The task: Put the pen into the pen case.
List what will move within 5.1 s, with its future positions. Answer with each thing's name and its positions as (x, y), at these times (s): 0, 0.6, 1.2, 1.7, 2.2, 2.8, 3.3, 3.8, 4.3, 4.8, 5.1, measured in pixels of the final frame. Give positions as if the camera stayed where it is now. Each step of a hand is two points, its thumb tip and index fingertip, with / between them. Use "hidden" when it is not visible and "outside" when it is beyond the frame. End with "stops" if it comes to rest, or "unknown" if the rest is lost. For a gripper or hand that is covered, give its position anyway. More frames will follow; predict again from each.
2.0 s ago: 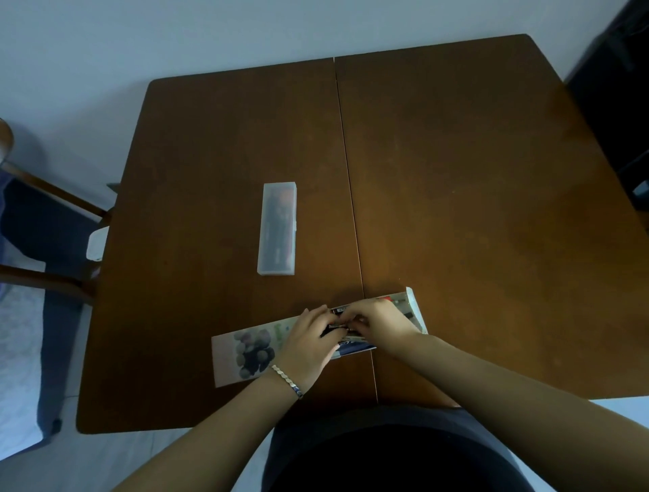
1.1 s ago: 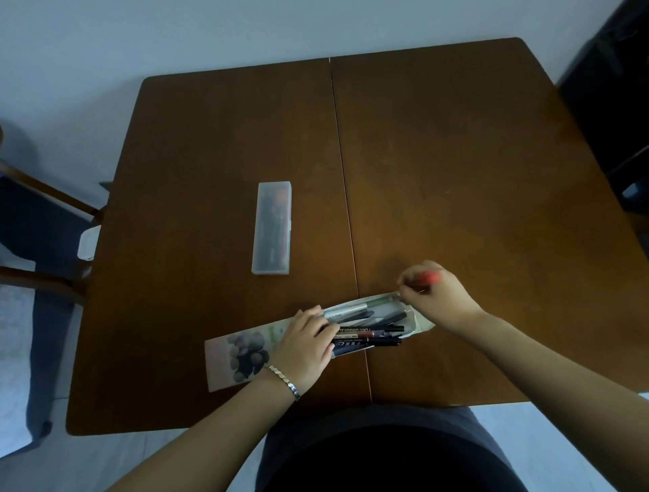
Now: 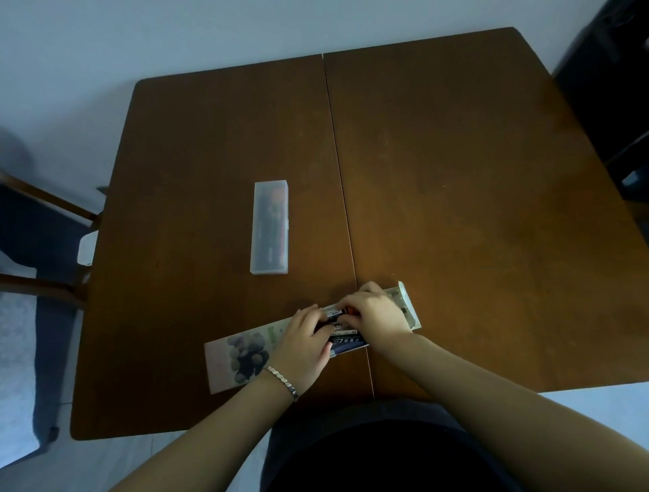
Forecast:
red-capped marker: (335, 314) (339, 312) (347, 319) (348, 327) (347, 330) (352, 332) (353, 334) (355, 340) stops
white and green pen: hidden hidden (395, 278) (401, 280) (374, 286) (344, 308) stops
black marker: (347, 339) (353, 332) (361, 330) (363, 331) (363, 331) hidden hidden hidden hidden (374, 339) (374, 340)
left hand: (324, 366)/(330, 343) (329, 333)/(339, 300) (329, 334)/(342, 300) (332, 335)/(346, 310) (331, 339)/(342, 313) (332, 345)/(348, 319) (328, 343)/(348, 316) (331, 342)/(350, 320) (330, 342)/(351, 320) (327, 345)/(348, 323) (320, 379)/(347, 341)
right hand: (340, 315)/(336, 303) (375, 304)/(361, 294) (407, 282)/(407, 279) (386, 271)/(387, 273) (375, 274)/(375, 279) (356, 295)/(350, 286) (386, 289)/(372, 287) (375, 304)/(370, 302) (360, 313)/(366, 308) (371, 310)/(362, 303) (380, 296)/(366, 295)

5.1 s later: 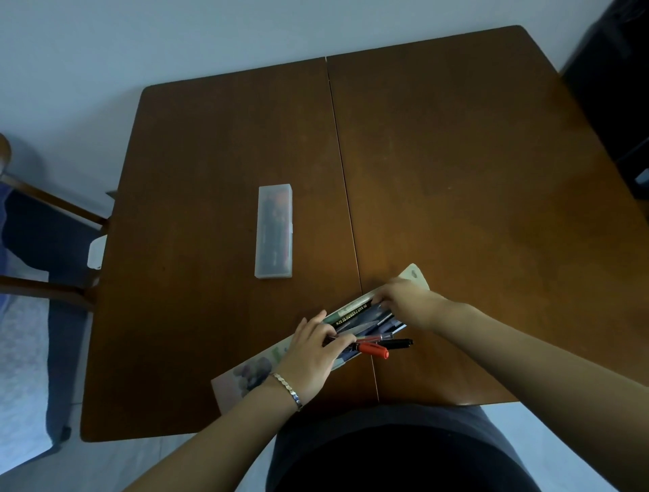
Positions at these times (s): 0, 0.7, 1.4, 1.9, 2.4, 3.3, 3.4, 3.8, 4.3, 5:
red-capped marker: (359, 346) (357, 348) (359, 348) (360, 352) (362, 356) (361, 357) (362, 358) (358, 365) (354, 365) (356, 370)
black marker: (379, 344) (377, 341) (376, 342) (377, 341) (378, 340) (378, 341) (379, 341) (373, 342) (381, 356) (383, 364)
grey pen: (367, 318) (383, 272) (354, 318) hidden hidden hidden hidden hidden hidden hidden
clear reddish pen: (365, 340) (361, 337) (362, 337) (364, 337) (366, 337) (364, 337) (365, 337) (361, 336) (364, 347) (366, 354)
left hand: (325, 383)/(352, 345) (325, 370)/(350, 342) (327, 378)/(348, 343) unknown
right hand: (385, 299)/(370, 298) (374, 273)/(355, 263) (369, 316)/(359, 317) (381, 306)/(382, 310) (367, 312)/(370, 312) (364, 304)/(377, 311) (367, 304)/(372, 306) (365, 322)/(361, 316) (363, 321)/(357, 313) (361, 330)/(355, 316)

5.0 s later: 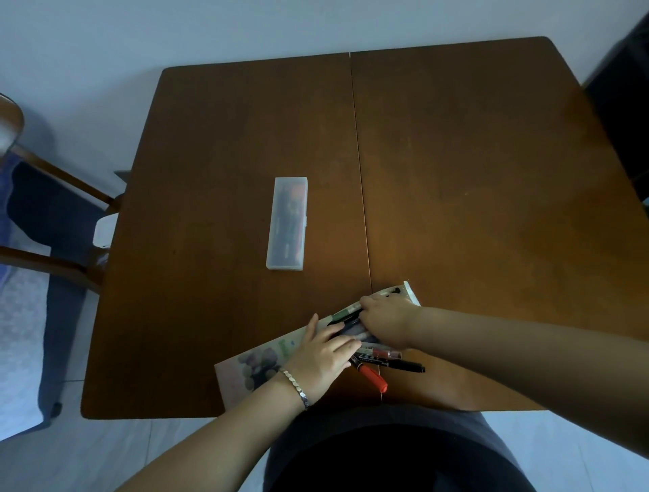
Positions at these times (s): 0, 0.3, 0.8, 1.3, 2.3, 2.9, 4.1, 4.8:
red-capped marker: (361, 367) (361, 367) (367, 363) (368, 365) (367, 369) (363, 369) (368, 348) (367, 305)
black marker: (388, 363) (389, 365) (390, 372) (390, 373) (389, 378) (387, 376) (391, 342) (380, 317)
clear reddish pen: (372, 352) (373, 354) (374, 358) (374, 360) (372, 360) (371, 360) (368, 339) hidden
thin dark pencil: hidden hidden hidden hidden (378, 317) (418, 304) (373, 311) hidden
left hand: (335, 390)/(350, 357) (336, 390)/(352, 358) (350, 353)/(361, 336) (351, 354)/(360, 337) (341, 376)/(357, 352) (337, 385)/(353, 357) (344, 369)/(346, 349) (375, 349)/(373, 302)
right hand: (368, 329)/(363, 314) (376, 327)/(373, 321) (379, 313)/(381, 319) (380, 314)/(386, 319) (379, 314)/(375, 312) (399, 289)/(381, 277) (401, 291)/(394, 287) (421, 302)/(410, 299)

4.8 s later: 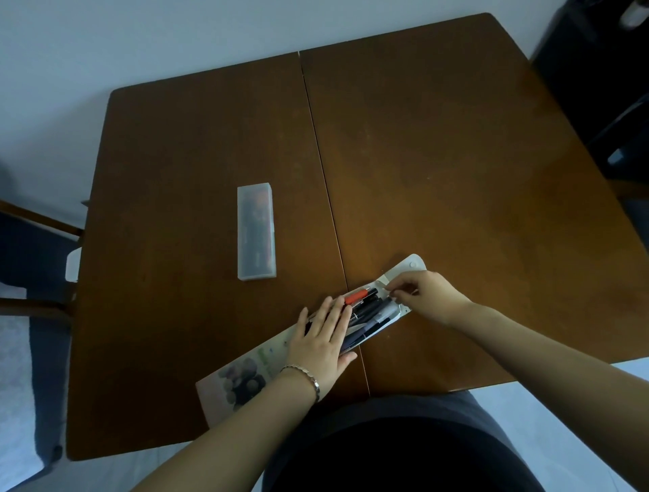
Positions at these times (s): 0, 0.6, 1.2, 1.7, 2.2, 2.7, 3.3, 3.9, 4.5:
grape-print pen case: (305, 344) (306, 343) (304, 343) (302, 343) (300, 345) (298, 349) (297, 347) (300, 346) (325, 328)
red-capped marker: (343, 302) (342, 305) (341, 305) (335, 309) (328, 313) stops
black marker: (357, 312) (353, 311) (352, 312) (345, 318) (332, 324) stops
pale blue and white pen: hidden hidden hidden (360, 326) (350, 325) (338, 322) (392, 298) (351, 327) hidden
left hand: (356, 345)/(349, 299) (321, 380)/(342, 347) (329, 387)/(336, 336) (337, 368)/(330, 324) (334, 356)/(314, 302) (334, 325)/(336, 296) (327, 376)/(300, 307) (294, 390)/(247, 325) (305, 363)/(272, 313)
right hand: (396, 291)/(385, 291) (391, 316)/(384, 308) (406, 295)/(388, 286) (399, 302)/(388, 297) (386, 308)/(381, 305) (374, 309)/(366, 306) (379, 299)/(374, 301) (365, 314)/(365, 292) (401, 308)/(402, 294)

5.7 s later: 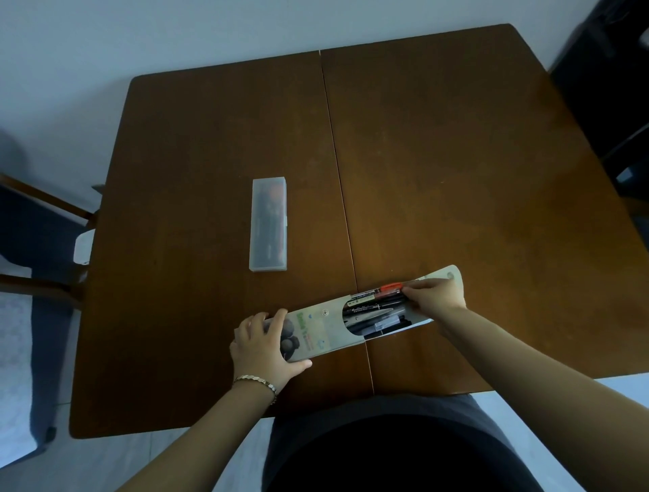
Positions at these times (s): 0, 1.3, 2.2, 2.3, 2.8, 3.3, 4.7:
grape-print pen case: (341, 322) (338, 321) (335, 324) (333, 324) (339, 323) (336, 325) (211, 228)
red-capped marker: (375, 292) (373, 294) (364, 301) (364, 301) hidden hidden hidden
left hand: (313, 356)/(283, 305) (312, 355)/(283, 304) (335, 349)/(309, 296) (348, 347)/(324, 294) (339, 349)/(322, 290) (336, 348)/(326, 295) (239, 233)/(196, 248)
right hand: (407, 288)/(404, 287) (402, 293)/(404, 295) (397, 297)/(388, 299) (384, 307)/(387, 290) (368, 308)/(367, 303) (364, 319)/(362, 313) (345, 237)/(338, 235)

